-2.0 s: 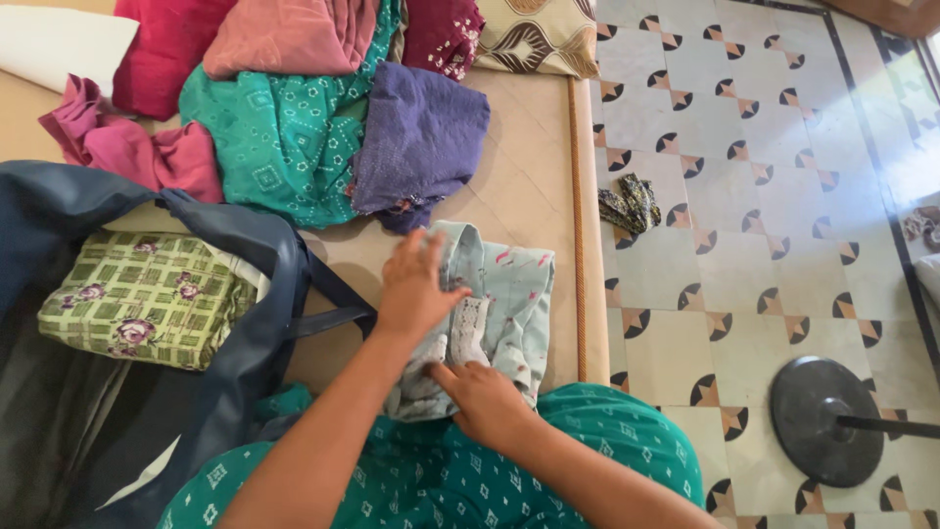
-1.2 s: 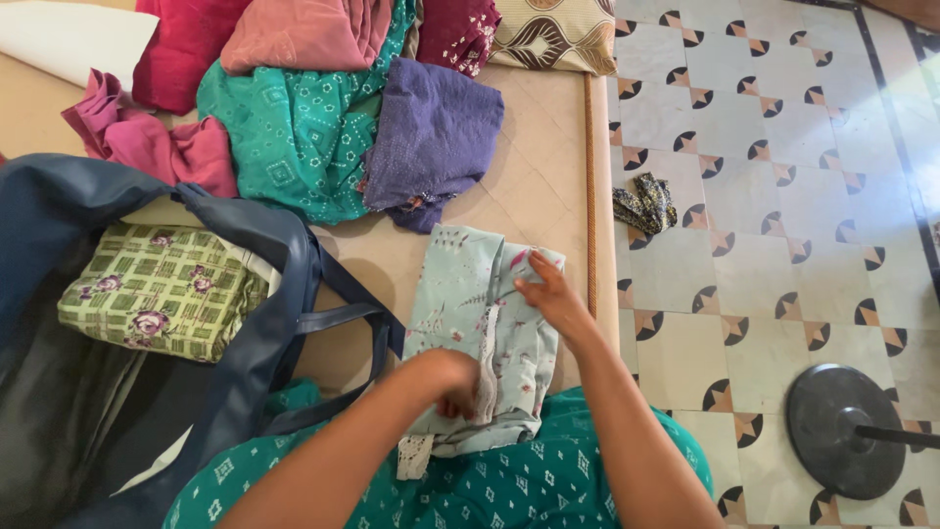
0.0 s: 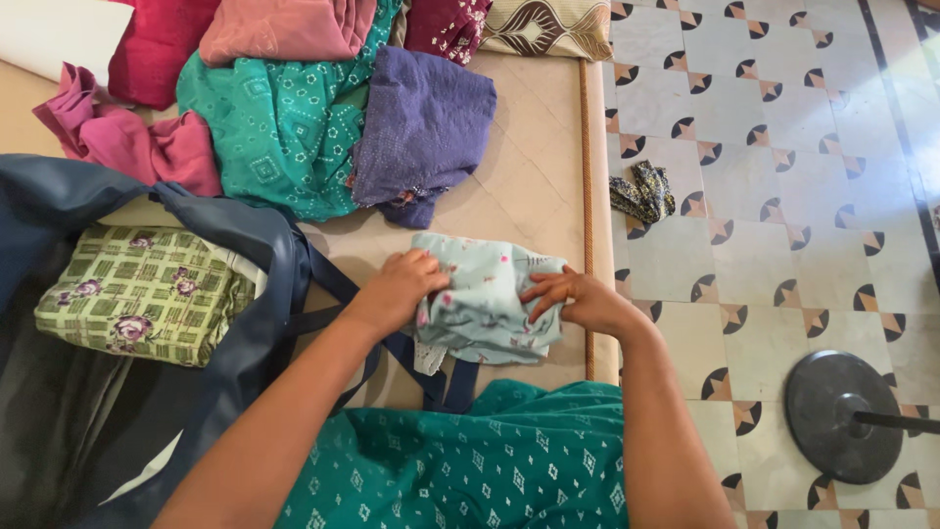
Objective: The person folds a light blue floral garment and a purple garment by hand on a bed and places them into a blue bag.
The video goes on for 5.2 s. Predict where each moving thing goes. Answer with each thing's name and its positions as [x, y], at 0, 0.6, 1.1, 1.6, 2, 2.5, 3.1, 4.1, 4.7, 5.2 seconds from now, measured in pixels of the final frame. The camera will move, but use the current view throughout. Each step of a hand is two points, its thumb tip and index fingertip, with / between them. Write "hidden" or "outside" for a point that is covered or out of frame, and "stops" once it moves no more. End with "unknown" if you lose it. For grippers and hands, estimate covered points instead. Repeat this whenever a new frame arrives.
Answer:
light blue floral garment: [488, 297] [490, 295] [483, 295] [462, 305] [233, 287] [155, 279] [93, 306] [172, 290] [139, 257] [139, 257]
navy blue bag: [135, 338] [135, 338] [135, 338] [135, 338] [135, 338] [135, 338] [135, 338] [97, 379] [120, 357] [120, 357]
left hand: [430, 298]/[444, 289] [498, 275]/[491, 239] [474, 293]/[405, 267] [440, 297]/[435, 271] [206, 282]/[198, 232] [102, 261]/[73, 230] [210, 243]/[143, 209] [124, 193]/[134, 172] [148, 234]/[106, 203] [153, 233]/[107, 199]
right hand: [569, 324]/[532, 324] [498, 273]/[514, 238] [496, 290]/[568, 273] [509, 299]/[512, 282] [323, 286]/[328, 258] [207, 313]/[240, 270] [220, 337]/[271, 291] [154, 250]/[215, 279] [150, 333]/[141, 250] [151, 335]/[138, 243]

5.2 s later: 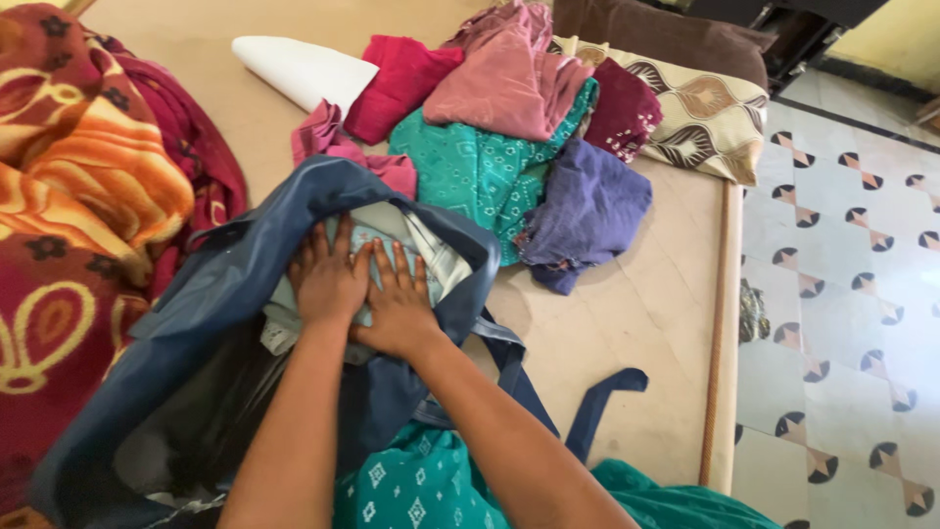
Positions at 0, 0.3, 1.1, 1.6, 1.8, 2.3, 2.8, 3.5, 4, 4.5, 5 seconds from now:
light blue floral garment: [364, 264] [376, 282] [382, 284] [351, 302] stops
purple garment: [586, 210] [586, 210] [696, 239] [637, 298] [638, 305] [651, 320] [667, 490] [666, 303] [629, 317] [657, 325] [663, 322]
left hand: [369, 246]/[344, 212] [369, 245]/[341, 212] [372, 245]/[345, 208] [485, 292]/[470, 283] [580, 313]/[572, 287] [554, 333]/[512, 304] [564, 399]/[565, 348] [492, 307]/[493, 288] [532, 329]/[526, 325] [537, 349]/[534, 328] [570, 356]/[587, 315]
right hand: [345, 330]/[359, 252] [470, 230]/[501, 197] [775, 292]/[756, 277] [667, 379]/[700, 349] [681, 369]/[701, 337] [675, 376]/[678, 340] [773, 503]/[781, 494] [795, 391]/[785, 346] [600, 397]/[599, 341] [725, 340]/[706, 320] [732, 339]/[705, 312]

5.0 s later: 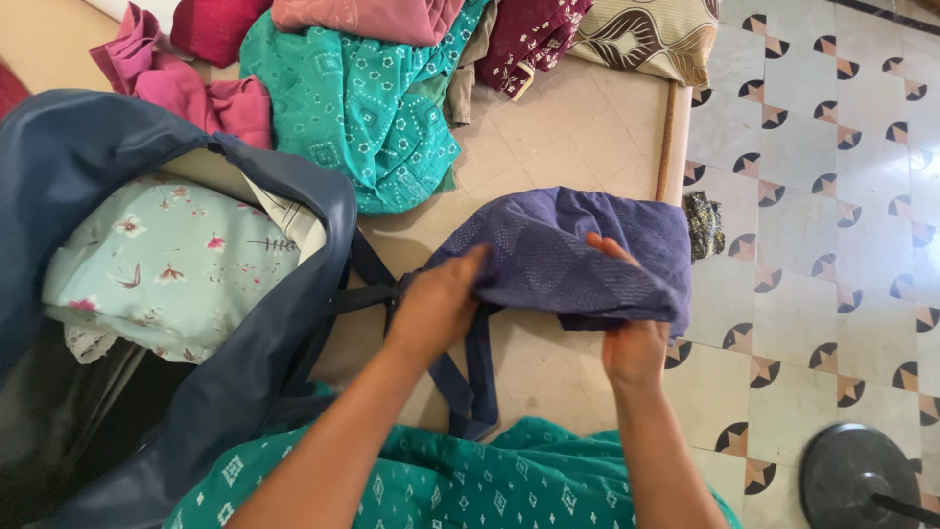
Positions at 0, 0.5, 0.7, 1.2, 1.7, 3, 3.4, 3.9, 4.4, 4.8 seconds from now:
purple garment: [566, 257] [587, 265] [602, 265] [598, 256] [566, 263] [424, 227] [580, 183] [556, 247] [549, 241] [559, 247]
left hand: [468, 300]/[486, 253] [450, 247]/[451, 223] [487, 284]/[465, 270] [499, 298]/[504, 283] [446, 283]/[440, 243] [50, 75]/[1, 37] [587, 472]/[614, 403] [467, 341]/[428, 290] [404, 321]/[398, 321] [471, 314]/[451, 306]
right hand: [631, 278]/[607, 245] [728, 271]/[719, 239] [755, 271]/[764, 246] [534, 288]/[574, 239] [621, 264]/[629, 243] [839, 121]/[796, 102] outside/[886, 77] [609, 324]/[654, 284] [536, 351]/[575, 288] [474, 343]/[469, 321]

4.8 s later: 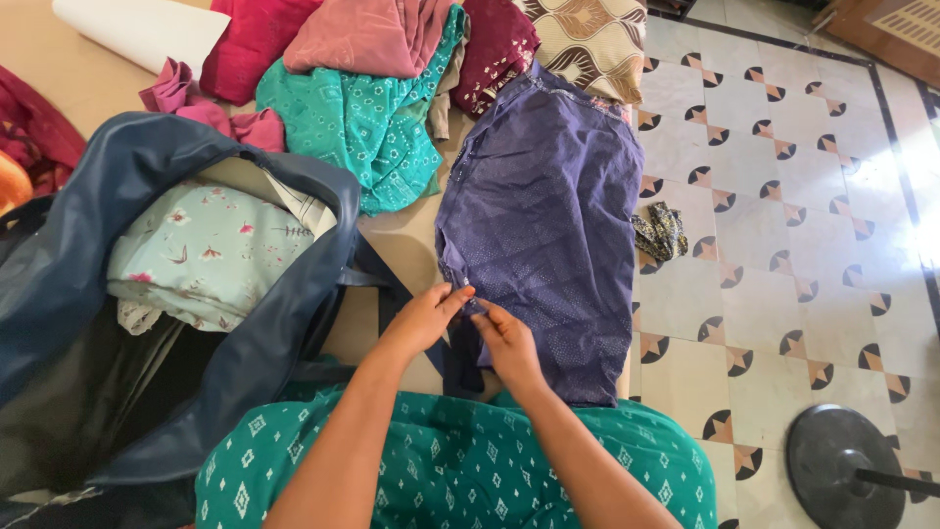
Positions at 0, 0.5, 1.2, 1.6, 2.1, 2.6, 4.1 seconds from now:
purple garment: [540, 232] [544, 230] [565, 269] [531, 261] [513, 252] [505, 258] [505, 254]
left hand: [469, 290]/[451, 292] [466, 285]/[460, 291] [334, 265]/[320, 273] [449, 274]/[420, 235] [516, 391]/[522, 385] [509, 325]/[503, 288] [477, 310]/[483, 301]
right hand: [472, 319]/[468, 303] [499, 299]/[481, 304] [855, 398]/[839, 350] [815, 328]/[796, 288] [666, 277]/[658, 280] [597, 257]/[589, 266] [493, 306]/[503, 262]

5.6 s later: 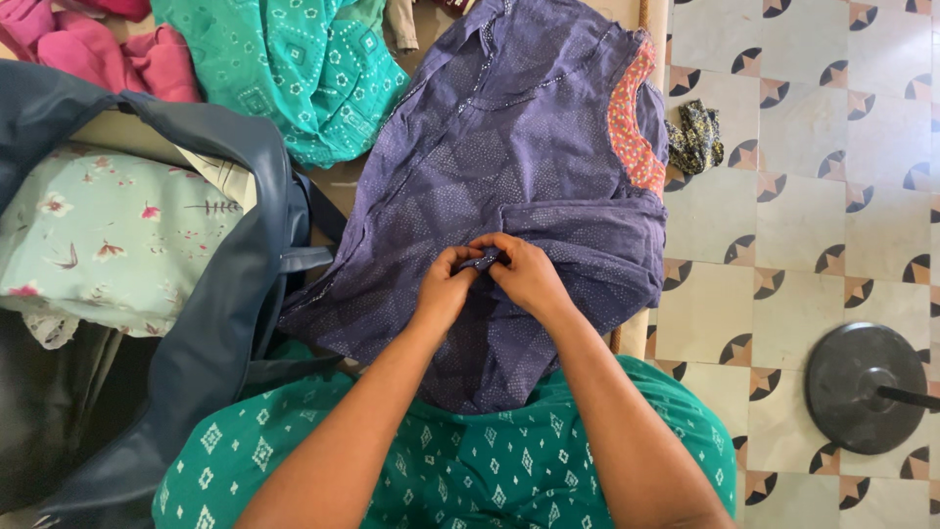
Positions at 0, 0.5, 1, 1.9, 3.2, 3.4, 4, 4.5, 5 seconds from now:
right hand: [493, 268]/[478, 243] [491, 268]/[478, 244] [492, 270]/[478, 245] [493, 271]/[480, 246] [484, 270]/[476, 246] [489, 276]/[482, 266] [477, 273]/[480, 260] [482, 267]/[484, 255] [487, 244]/[484, 238]

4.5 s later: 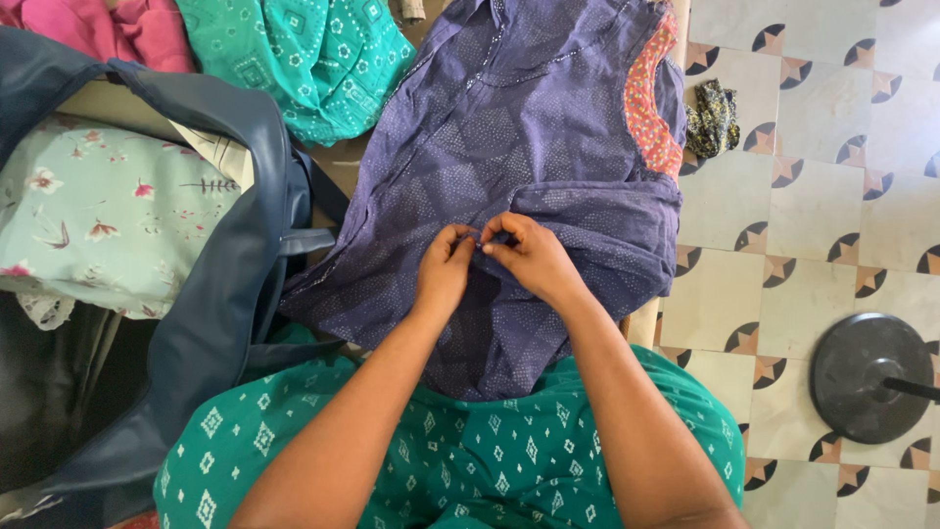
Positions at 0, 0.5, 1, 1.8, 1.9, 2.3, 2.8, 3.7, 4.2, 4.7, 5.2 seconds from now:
left hand: [471, 239]/[477, 238] [477, 233]/[483, 229] [474, 232]/[478, 233] [496, 248]/[488, 241] [496, 248]/[488, 239] [493, 248]/[490, 236] [485, 236]/[479, 229] [376, 252]/[341, 214] [368, 183]/[357, 162] [489, 220]/[494, 208] [481, 219]/[505, 205]
right hand: [487, 249]/[489, 237] [494, 226]/[491, 219] [488, 225]/[505, 229] [499, 220]/[503, 216] [502, 214]/[507, 211] [496, 225]/[502, 223] [536, 185]/[532, 190] [502, 222]/[511, 213] [539, 200]/[550, 184] [519, 229]/[530, 180] [547, 228]/[557, 202]

